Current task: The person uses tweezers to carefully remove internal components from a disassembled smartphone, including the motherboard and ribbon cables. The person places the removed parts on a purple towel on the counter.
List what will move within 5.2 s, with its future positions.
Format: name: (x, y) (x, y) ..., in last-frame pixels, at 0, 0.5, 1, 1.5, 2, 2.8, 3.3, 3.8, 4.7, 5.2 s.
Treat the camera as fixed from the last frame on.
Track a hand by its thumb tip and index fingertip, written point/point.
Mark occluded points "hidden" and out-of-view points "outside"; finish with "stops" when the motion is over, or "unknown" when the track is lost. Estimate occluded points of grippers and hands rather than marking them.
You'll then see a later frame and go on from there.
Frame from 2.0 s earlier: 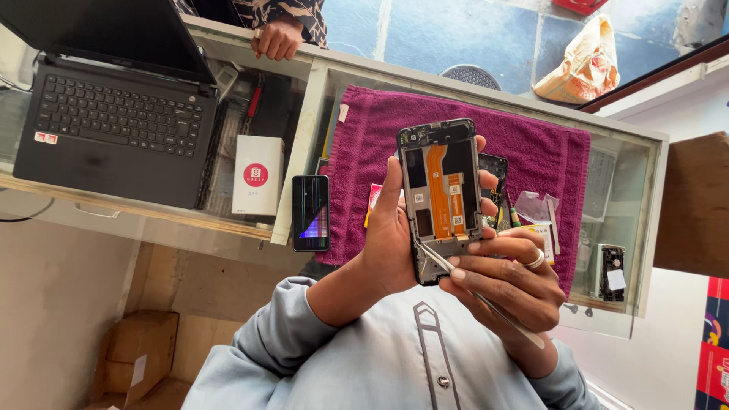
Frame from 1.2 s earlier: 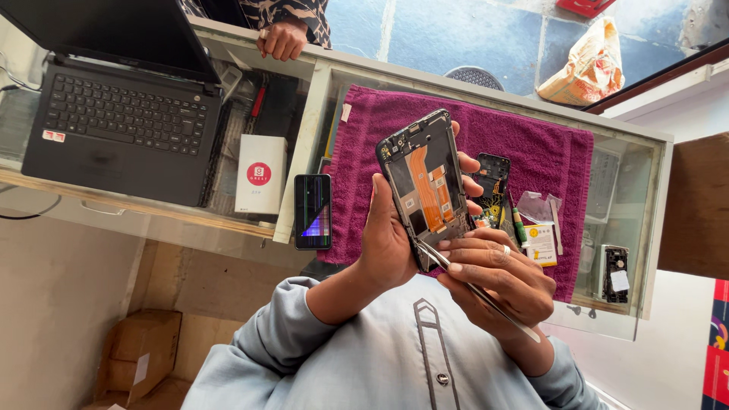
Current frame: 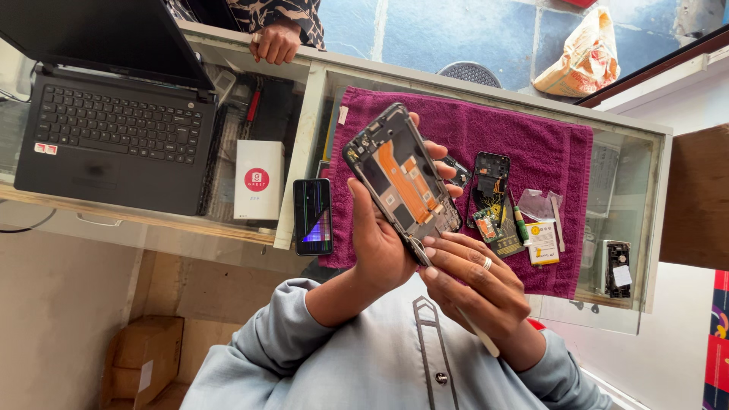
opened smartphone frame with orange ribbon cables: (403, 182) (406, 186) (431, 195) (444, 211) (451, 214) (452, 215) (448, 216) (449, 213) stops
metal tweezers: (454, 300) (457, 291) (477, 286) (487, 286) (493, 285) (493, 277) (508, 266) (473, 276) (450, 281) (451, 283)
left hand: (343, 177)/(409, 132) (343, 173)/(417, 133) (377, 160)/(458, 147) (395, 161)/(476, 162) (408, 162)/(487, 167) (414, 163)/(492, 175) (415, 164)/(487, 176) (412, 171)/(478, 195) (415, 170)/(481, 194) (411, 175)/(474, 181)
right hand: (418, 270)/(428, 265) (419, 262)/(436, 256) (429, 270)/(444, 261) (437, 275)/(447, 263) (442, 277)/(452, 264) (444, 265)/(456, 254) (492, 278)/(488, 254) (434, 260)/(439, 237) (432, 241)/(439, 236) (434, 243)/(444, 237)

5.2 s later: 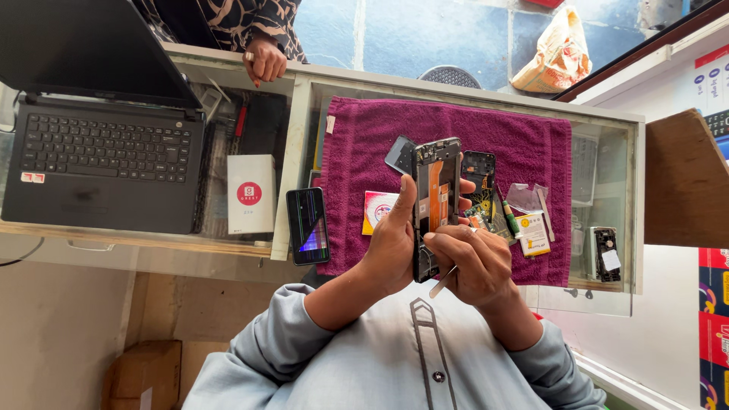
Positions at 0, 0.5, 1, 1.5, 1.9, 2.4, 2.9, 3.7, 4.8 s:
opened smartphone frame with orange ribbon cables: (436, 206) (418, 197) (408, 196) (397, 196) (397, 199) (395, 214) (386, 197) (384, 176) (388, 183)
metal tweezers: (445, 279) (467, 260) (463, 233) (469, 243) (464, 244) (452, 248) (450, 239) (450, 262) (451, 231)
left hand: (399, 177)/(460, 179) (375, 187)/(443, 169) (371, 217)/(428, 156) (348, 217)/(410, 149) (351, 223)/(411, 150) (369, 260)/(405, 162) (334, 230)/(400, 145) (334, 192)/(384, 128) (357, 178)/(390, 129)
right hand: (426, 242)/(436, 235) (419, 245)/(427, 232) (414, 245)/(420, 236) (410, 250)/(422, 233) (409, 252)/(414, 235) (397, 262)/(402, 250) (393, 249)/(399, 249) (396, 241)/(406, 231) (411, 222)/(403, 206)

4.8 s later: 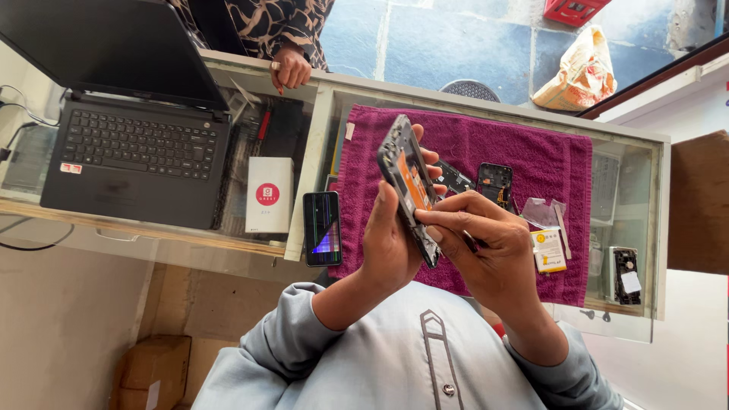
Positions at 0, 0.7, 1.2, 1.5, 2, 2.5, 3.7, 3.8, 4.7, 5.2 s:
opened smartphone frame with orange ribbon cables: (408, 188) (410, 183) (414, 186) (418, 193) (428, 199) (446, 210) (433, 209) stops
metal tweezers: (469, 239) (461, 222) (462, 203) (476, 197) (572, 268) (523, 280) (503, 284) (494, 283) stops
left hand: (377, 181)/(412, 135) (380, 171)/(413, 135) (394, 169)/(417, 137) (400, 165)/(417, 145) (403, 166)/(418, 157) (435, 184)/(428, 172) (429, 185)/(416, 175) (431, 185)/(419, 179) stops
right hand: (429, 228)/(422, 211) (423, 225)/(422, 214) (429, 213)/(426, 211) (445, 203)/(439, 203) (660, 241)/(569, 250) (506, 262)/(513, 257) (477, 252)/(483, 247) (474, 249)/(480, 248) (465, 248)/(473, 246) (467, 246)/(475, 244)

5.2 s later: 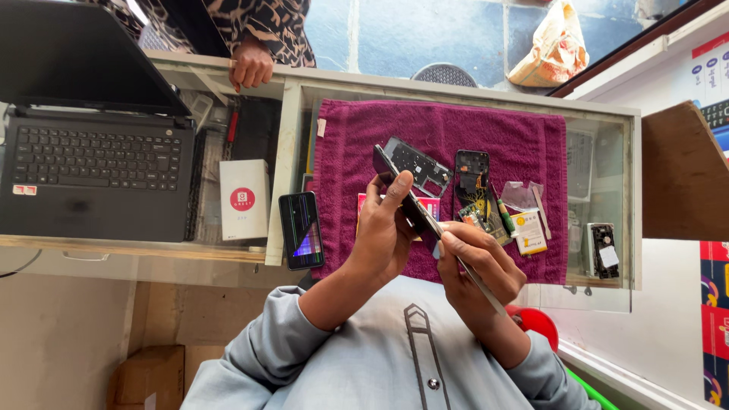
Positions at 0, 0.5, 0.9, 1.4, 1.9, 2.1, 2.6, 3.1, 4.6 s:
opened smartphone frame with orange ribbon cables: (409, 200) (410, 197) (408, 199) (378, 191) (356, 207) (353, 211) (353, 209) (361, 206) (393, 215)
metal tweezers: (467, 269) (457, 269) (468, 251) (560, 235) (434, 195) (428, 196) (429, 191) (448, 158) (481, 260)
left hand: (401, 177)/(398, 173) (403, 175)/(399, 172) (409, 180)/(393, 160) (364, 169)/(377, 150) (331, 177)/(371, 161) (327, 182)/(370, 163) (320, 179)/(372, 157) (330, 176)/(383, 154) (385, 192)/(422, 179)
right hand: (441, 238)/(448, 235) (434, 233)/(439, 233) (443, 232)/(449, 224) (580, 226)/(538, 231) (422, 199)/(430, 195) (419, 193)/(426, 193) (417, 191)/(424, 190) (441, 161)/(444, 161) (483, 228)/(465, 249)

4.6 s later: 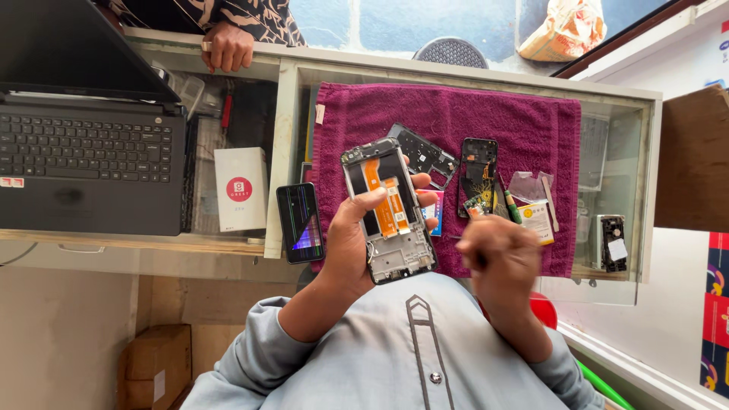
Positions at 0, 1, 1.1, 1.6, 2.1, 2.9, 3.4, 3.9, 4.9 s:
opened smartphone frame with orange ribbon cables: (388, 211) (400, 221) (400, 220) (385, 219) (387, 219) (388, 222) (388, 218) (388, 218) (391, 223)
metal tweezers: (481, 257) (505, 311) (503, 315) (485, 298) (483, 298) (488, 303) (483, 292) (496, 288) (501, 293)
left hand: (380, 187)/(420, 171) (393, 210)/(427, 188) (395, 208)/(425, 182) (384, 216)/(401, 173) (386, 214)/(413, 190) (392, 222)/(405, 174) (390, 213)/(402, 173) (393, 220)/(404, 178) (396, 227)/(410, 184)
right hand: (484, 224)/(464, 245) (471, 287)/(476, 275) (469, 287)/(475, 275) (449, 265)/(457, 262) (446, 264)/(453, 259) (458, 269)/(462, 264) (451, 258)/(452, 254) (462, 257)/(464, 253) (463, 263)/(466, 262)

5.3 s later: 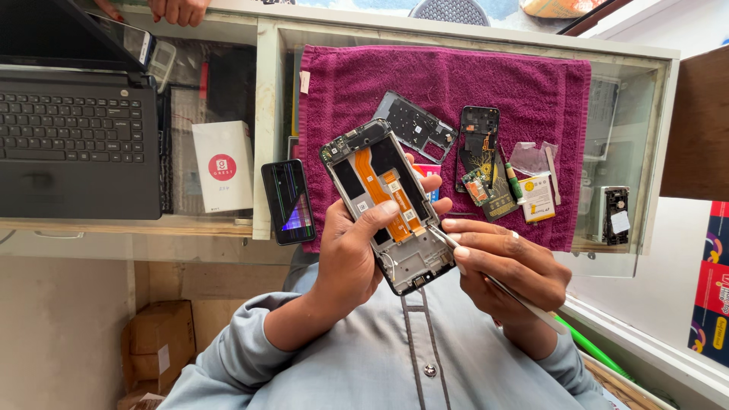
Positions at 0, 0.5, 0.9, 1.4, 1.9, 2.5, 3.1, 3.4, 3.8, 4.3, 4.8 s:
opened smartphone frame with orange ribbon cables: (386, 207) (383, 202) (383, 203) (380, 200) (379, 198) (381, 200) (391, 205) (394, 210) (396, 211) (398, 214) (398, 218)
metal tweezers: (497, 281) (481, 270) (479, 268) (473, 273) (471, 267) (478, 265) (495, 263) (444, 240) (435, 242) (442, 234) (460, 234)
left hand: (390, 204)/(409, 166) (386, 200)/(400, 159) (384, 199)/(401, 163) (385, 195)/(396, 158) (385, 194)/(395, 155) (388, 197)/(397, 157) (396, 200)/(416, 171) (403, 206)/(424, 183) (405, 209)/(428, 185) (408, 212)/(430, 186) (407, 217)/(430, 191)
right hand: (458, 245)/(461, 244) (449, 236)/(448, 235) (448, 235)/(447, 235) (442, 236)/(438, 235) (443, 231)/(443, 231) (444, 234)/(450, 233) (471, 232)/(469, 223) (443, 237)/(432, 219) (442, 236)/(430, 226) (440, 232)/(446, 222) (446, 227)/(458, 224)

